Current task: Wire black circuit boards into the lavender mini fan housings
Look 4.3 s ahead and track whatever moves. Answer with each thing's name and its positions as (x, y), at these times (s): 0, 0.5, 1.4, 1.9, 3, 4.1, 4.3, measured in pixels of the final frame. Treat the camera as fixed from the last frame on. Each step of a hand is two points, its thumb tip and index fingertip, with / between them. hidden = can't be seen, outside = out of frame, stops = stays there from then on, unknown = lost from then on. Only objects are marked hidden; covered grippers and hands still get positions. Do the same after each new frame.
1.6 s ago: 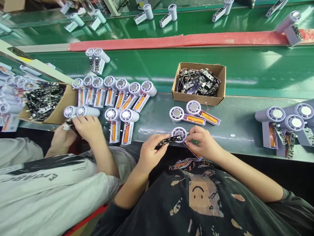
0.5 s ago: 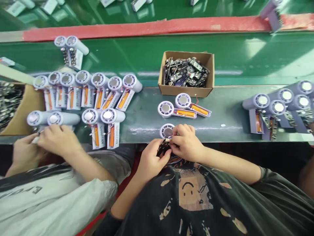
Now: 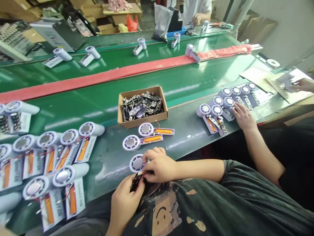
black circuit board: (136, 182) (136, 180) (123, 183) (110, 187) (86, 202) (120, 185) (124, 188)
left hand: (139, 178)/(141, 177) (142, 175)/(143, 175) (129, 179)/(124, 171) (114, 185)/(107, 177) (74, 192)/(104, 171) (127, 186)/(122, 176) (129, 188)/(131, 175)
right hand: (144, 177)/(143, 174) (144, 176)/(144, 174) (147, 171)/(144, 173) (145, 168)/(145, 172) stops

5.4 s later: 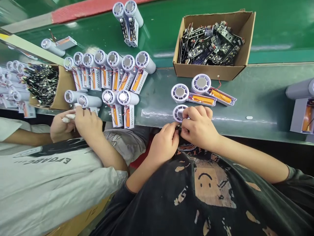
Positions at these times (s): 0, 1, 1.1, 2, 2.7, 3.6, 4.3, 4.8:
black circuit board: (178, 129) (178, 130) (178, 130) (171, 132) (174, 133) (174, 134) (171, 133) (164, 136)
left hand: (175, 130)/(179, 125) (179, 134)/(183, 131) (182, 137)/(186, 136) (173, 131)/(178, 127) (175, 132)/(180, 128) (174, 133)/(179, 129) (173, 131)/(176, 126) (168, 134)/(171, 143)

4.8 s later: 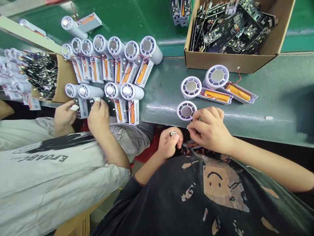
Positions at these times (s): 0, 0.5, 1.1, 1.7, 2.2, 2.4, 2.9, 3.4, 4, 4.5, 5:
black circuit board: (174, 134) (173, 133) (176, 133) (179, 134) (178, 128) (181, 129) (183, 132) (185, 132) stops
left hand: (178, 134)/(180, 141) (180, 132)/(179, 138) (182, 132)/(182, 137) (183, 134)/(188, 138) (179, 131)/(186, 131) (181, 129)/(187, 131) (184, 132)/(189, 130) (185, 132)/(190, 131) (185, 133)/(190, 130) (186, 132)/(192, 129) (187, 132)/(194, 129)

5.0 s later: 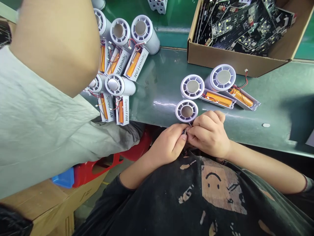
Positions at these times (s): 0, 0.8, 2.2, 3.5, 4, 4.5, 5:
black circuit board: (184, 132) (182, 132) (182, 130) (179, 134) (177, 138) stops
lavender mini fan housing: (188, 114) (189, 114) (189, 114) (193, 120) (191, 120) (190, 114) (193, 119)
left hand: (186, 135)/(192, 130) (184, 132)/(190, 127) (185, 129)/(191, 124) (183, 132)/(188, 129) (183, 129)/(185, 125) stops
right hand: (189, 127)/(191, 134) (188, 127)/(189, 133) (187, 126)/(188, 131) (206, 116)/(200, 115) (195, 130)/(192, 127) (192, 129)/(189, 131) (206, 113)/(205, 115)

